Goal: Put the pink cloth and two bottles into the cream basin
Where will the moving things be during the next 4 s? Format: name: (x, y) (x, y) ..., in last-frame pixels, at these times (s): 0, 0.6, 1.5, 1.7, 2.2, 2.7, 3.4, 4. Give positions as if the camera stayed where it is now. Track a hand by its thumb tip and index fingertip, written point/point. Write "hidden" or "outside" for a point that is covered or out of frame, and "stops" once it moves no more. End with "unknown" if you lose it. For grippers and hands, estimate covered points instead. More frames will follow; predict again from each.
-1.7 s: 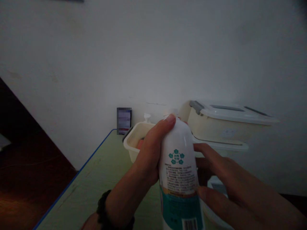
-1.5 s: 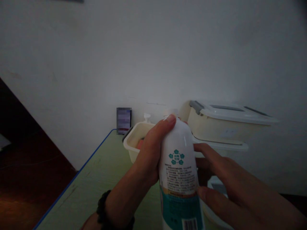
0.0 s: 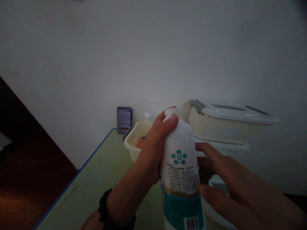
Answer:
left hand: (176, 116)/(177, 111) (175, 116)/(183, 120) (176, 117)/(184, 122) (176, 116)/(184, 122) (176, 117)/(185, 122) (175, 117)/(185, 122) (177, 118)/(186, 122) (176, 119)/(181, 122)
right hand: (198, 181)/(183, 148) (198, 181)/(184, 148) (198, 181)/(184, 147) (198, 181)/(184, 147) (199, 179)/(183, 146) (197, 180)/(182, 147) (198, 178)/(184, 149) (190, 177)/(180, 152)

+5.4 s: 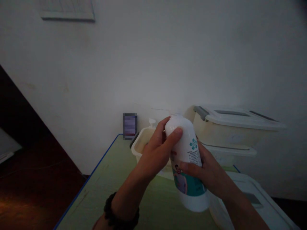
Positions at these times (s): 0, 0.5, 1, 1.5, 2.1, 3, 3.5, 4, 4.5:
white bottle with teal label: (186, 163) (183, 172) (183, 174) (183, 174) (183, 175) (179, 175) (179, 175) (184, 166) (199, 170)
left hand: (182, 129)/(175, 119) (175, 123)/(176, 118) (171, 123)/(181, 131) (171, 123)/(186, 134) (173, 123)/(179, 130) (167, 123)/(187, 131) (168, 123)/(187, 131) (188, 136)/(179, 112) (184, 136)/(179, 114)
right hand: (177, 163)/(176, 144) (193, 153)/(174, 139) (193, 159)/(178, 137) (194, 160)/(177, 141) (193, 161)/(176, 142) (193, 172)/(177, 143) (195, 179)/(180, 145) (174, 178)/(175, 153) (193, 181)/(188, 155)

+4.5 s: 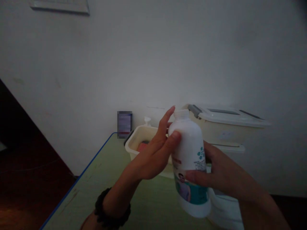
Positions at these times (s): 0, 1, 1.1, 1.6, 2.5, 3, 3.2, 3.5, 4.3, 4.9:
white bottle with teal label: (189, 164) (184, 141) (182, 142) (167, 153) (161, 162) (161, 165) (160, 170) (160, 176) (163, 160) (163, 171)
cream plastic basin: (146, 142) (146, 142) (146, 142) (164, 171) (163, 175) (164, 177) (164, 177) (164, 175) (167, 172) (167, 172)
left hand: (175, 130)/(171, 110) (157, 144)/(154, 140) (150, 142)/(146, 134) (146, 140)/(149, 142) (147, 139)/(149, 142) (147, 139)/(150, 142) (148, 139)/(149, 142) (148, 139)/(150, 141) (154, 146)/(159, 146) (152, 159)/(157, 158)
right hand: (183, 174)/(179, 150) (176, 153)/(181, 136) (174, 156)/(178, 137) (165, 168)/(165, 144) (162, 175)/(160, 154) (159, 174)/(162, 159) (164, 182)/(162, 164) (167, 192)/(161, 172) (164, 172)/(165, 154) (161, 180)/(162, 169)

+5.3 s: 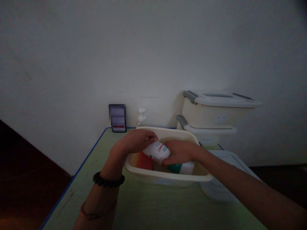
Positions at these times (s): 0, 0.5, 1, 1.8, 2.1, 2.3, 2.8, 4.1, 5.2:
clear pump bottle: (142, 121) (142, 121) (142, 121) (142, 121) (142, 121) (142, 121) (142, 121) (140, 120) (131, 123)
cream plastic basin: (167, 160) (167, 160) (167, 160) (167, 160) (167, 160) (167, 160) (167, 160) (167, 160) (155, 143)
left hand: (154, 140)/(156, 142) (151, 140)/(156, 142) (151, 140)/(155, 142) (154, 141)/(156, 140) (154, 140)/(154, 140) (153, 139)/(154, 140) (149, 127)/(149, 130) (145, 112)/(145, 108) (110, 83)/(111, 76)
right hand: (163, 167)/(164, 161) (164, 174)/(162, 159) (165, 170)/(165, 158) (166, 169)/(166, 158) (166, 166)/(164, 155) (165, 161)/(164, 151) (163, 165)/(158, 161) (167, 176)/(159, 164) (150, 155)/(144, 149)

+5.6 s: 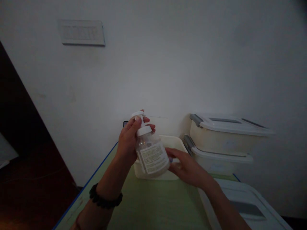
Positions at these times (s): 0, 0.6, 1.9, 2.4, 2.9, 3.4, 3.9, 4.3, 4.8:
clear pump bottle: (150, 149) (189, 163) (184, 164) (183, 168) (198, 186) (191, 176) (190, 179) (190, 183) (195, 177)
cream plastic basin: (162, 158) (163, 166) stops
left hand: (141, 116)/(144, 114) (168, 130)/(159, 107) (172, 129)/(181, 132) (175, 135)/(168, 121) (185, 141)/(173, 123) (184, 140)/(168, 121) (184, 141)/(168, 122) (188, 145)/(172, 122) (187, 143)/(164, 113)
right hand: (165, 165)/(162, 151) (205, 177)/(171, 153) (195, 154)/(167, 154) (183, 159)/(169, 160) (200, 155)/(172, 145) (193, 157)/(171, 152) (192, 158)/(168, 154) (193, 162)/(170, 150) (199, 192)/(174, 165)

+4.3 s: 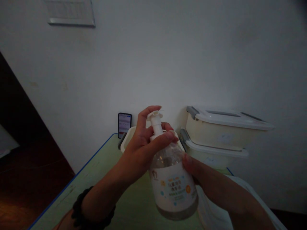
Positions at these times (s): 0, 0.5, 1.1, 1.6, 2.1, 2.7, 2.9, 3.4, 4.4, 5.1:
clear pump bottle: (171, 174) (176, 167) (172, 164) (172, 170) (171, 177) (170, 157) (174, 155) (179, 191) (175, 189) (174, 188)
left hand: (174, 133)/(160, 109) (172, 132)/(151, 99) (171, 130)/(164, 105) (169, 130)/(176, 116) (173, 131)/(184, 139) (168, 128)/(166, 114) (167, 128)/(162, 117) (169, 130)/(177, 127) (167, 123)/(169, 124) (165, 123)/(168, 123)
right hand: (178, 153)/(159, 141) (180, 184)/(160, 156) (166, 185)/(162, 142) (178, 176)/(153, 159) (176, 172)/(157, 168) (170, 157)/(162, 153) (172, 158)/(166, 152) (186, 185)/(168, 181) (181, 174)/(163, 180) (180, 173)/(158, 177)

